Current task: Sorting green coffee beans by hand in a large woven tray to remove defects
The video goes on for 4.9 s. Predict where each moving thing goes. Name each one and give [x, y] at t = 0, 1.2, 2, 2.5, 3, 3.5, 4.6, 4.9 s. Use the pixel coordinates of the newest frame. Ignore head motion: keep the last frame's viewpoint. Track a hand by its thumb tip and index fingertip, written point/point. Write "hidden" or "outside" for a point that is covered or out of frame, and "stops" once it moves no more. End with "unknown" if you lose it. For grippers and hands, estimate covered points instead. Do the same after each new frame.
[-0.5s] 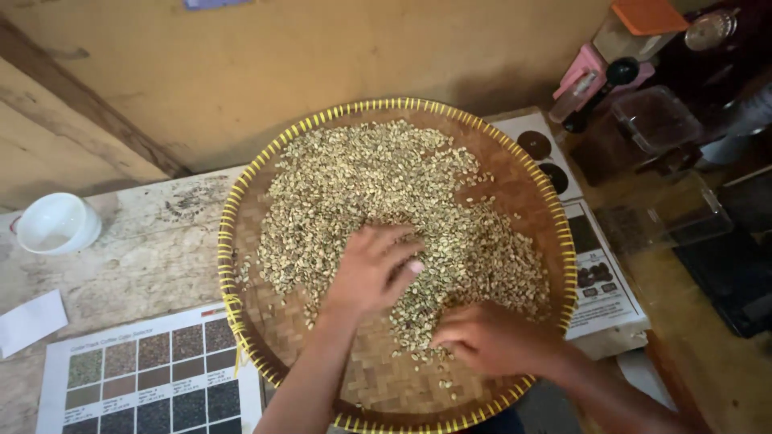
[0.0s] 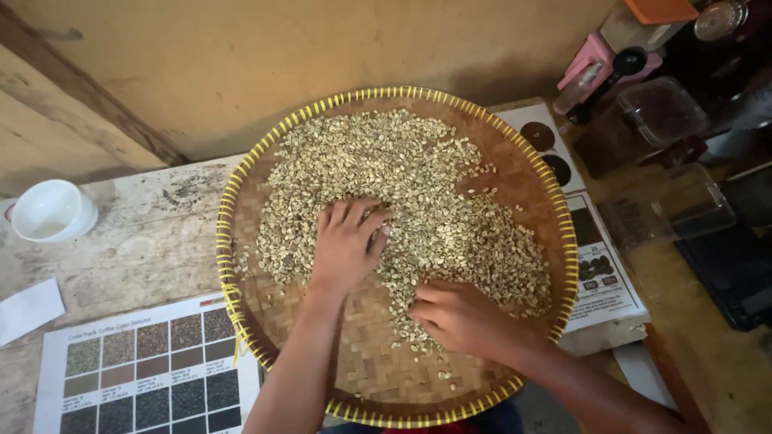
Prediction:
left hand: [384, 230]/[393, 213] [374, 215]/[372, 195] stops
right hand: [422, 314]/[420, 321] [433, 303]/[436, 311] [421, 302]/[422, 309] [426, 303]/[434, 311] [422, 308]/[419, 309] [427, 299]/[422, 295] [421, 305]/[419, 304] [424, 300]/[424, 307]

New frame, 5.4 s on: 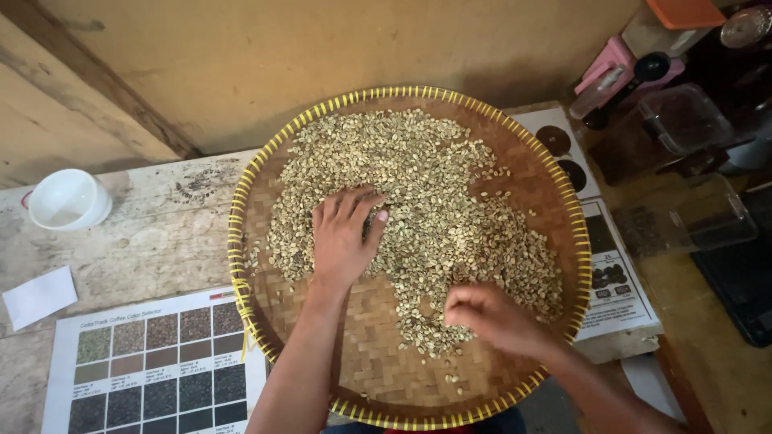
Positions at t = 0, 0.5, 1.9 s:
right hand: [457, 314]/[453, 321] [433, 320]/[429, 324] [427, 323]/[415, 328]

